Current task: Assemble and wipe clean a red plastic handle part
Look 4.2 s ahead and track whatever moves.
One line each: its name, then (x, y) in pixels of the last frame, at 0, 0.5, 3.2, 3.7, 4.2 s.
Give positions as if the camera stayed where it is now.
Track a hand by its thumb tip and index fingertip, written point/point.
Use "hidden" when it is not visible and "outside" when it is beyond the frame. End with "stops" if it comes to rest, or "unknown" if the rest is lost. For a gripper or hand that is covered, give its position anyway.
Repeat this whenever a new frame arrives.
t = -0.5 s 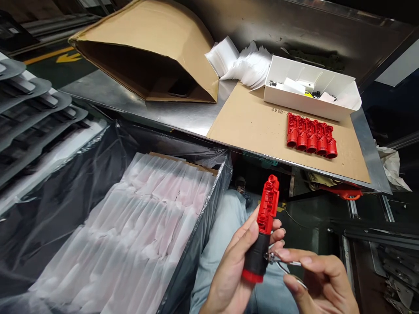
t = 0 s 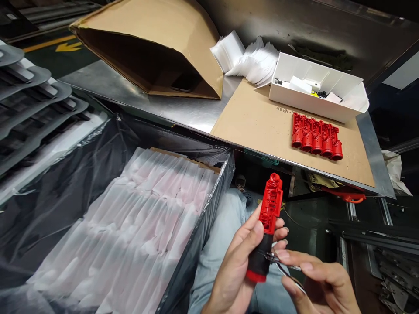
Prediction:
red and black plastic handle: (266, 227) (268, 225) hidden hidden (266, 241)
small metal nippers: (283, 265) (282, 260) (275, 130) stops
white wiping cloth: (333, 98) (333, 98) (282, 198) (282, 253) (286, 255)
right hand: (288, 281)/(303, 273) (292, 264)/(302, 260) (274, 216)/(263, 201) (283, 225)/(281, 209) (299, 238)/(280, 228)

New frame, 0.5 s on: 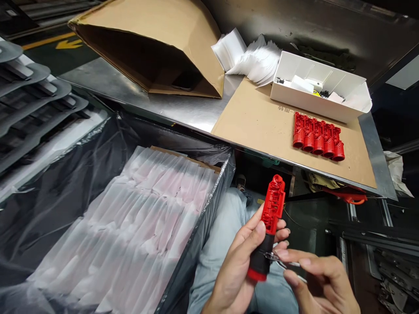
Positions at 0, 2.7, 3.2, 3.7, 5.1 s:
red and black plastic handle: (268, 227) hidden hidden (267, 243) (261, 237)
small metal nippers: (283, 263) (273, 130) stops
white wiping cloth: (336, 98) (283, 200) (283, 256) (288, 259) (277, 238)
right hand: (293, 267)/(303, 263) (275, 218)/(264, 203) (284, 227)/(282, 211) (300, 240)/(281, 230) (285, 234)/(266, 212)

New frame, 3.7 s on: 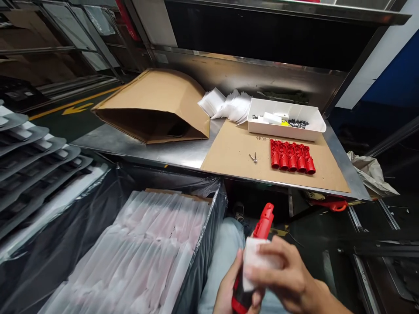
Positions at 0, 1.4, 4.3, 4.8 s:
white wiping cloth: (259, 263) (254, 249) (264, 233) (271, 202)
left hand: (244, 247)/(260, 277) (243, 249)/(249, 291) unknown
right hand: (276, 249)/(258, 242) (265, 246)/(249, 230) (272, 227)/(263, 209) (271, 223)/(264, 204)

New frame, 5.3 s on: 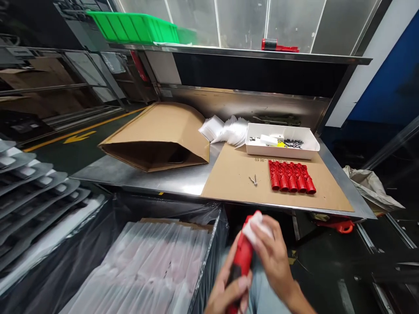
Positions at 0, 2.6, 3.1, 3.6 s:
red and black plastic handle: (241, 263) hidden hidden (256, 264)
white wiping cloth: (257, 229) (300, 143) stops
orange air blow gun: (341, 226) (349, 219) outside hidden
right hand: (257, 243)/(247, 227) (348, 211)/(348, 210) outside/(413, 229) unknown

